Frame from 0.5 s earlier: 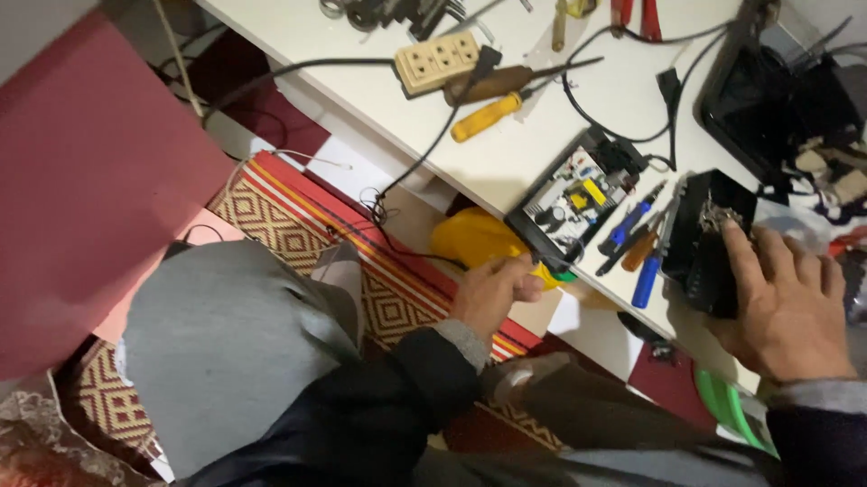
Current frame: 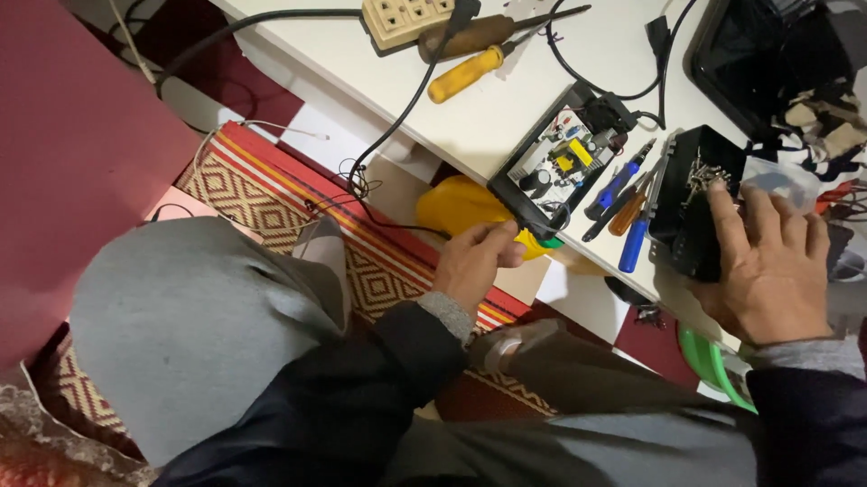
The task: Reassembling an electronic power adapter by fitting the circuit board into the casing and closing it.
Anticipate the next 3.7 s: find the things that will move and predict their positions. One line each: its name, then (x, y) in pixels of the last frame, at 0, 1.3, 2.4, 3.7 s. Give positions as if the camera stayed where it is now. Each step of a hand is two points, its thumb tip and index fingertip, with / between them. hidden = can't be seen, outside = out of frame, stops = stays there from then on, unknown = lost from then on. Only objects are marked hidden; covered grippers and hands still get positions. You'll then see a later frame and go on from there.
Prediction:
black adapter casing cover: hidden hidden (839, 234) (776, 194)
thin black adapter output cable: (425, 230) (421, 236) (459, 237) (459, 237)
left hand: (509, 222)/(519, 231) (530, 217)/(535, 215) (531, 238)/(513, 185) (344, 227)/(366, 189)
right hand: (669, 282)/(717, 181) (702, 286)/(730, 183) (736, 279)/(773, 162) (742, 243)/(705, 164)

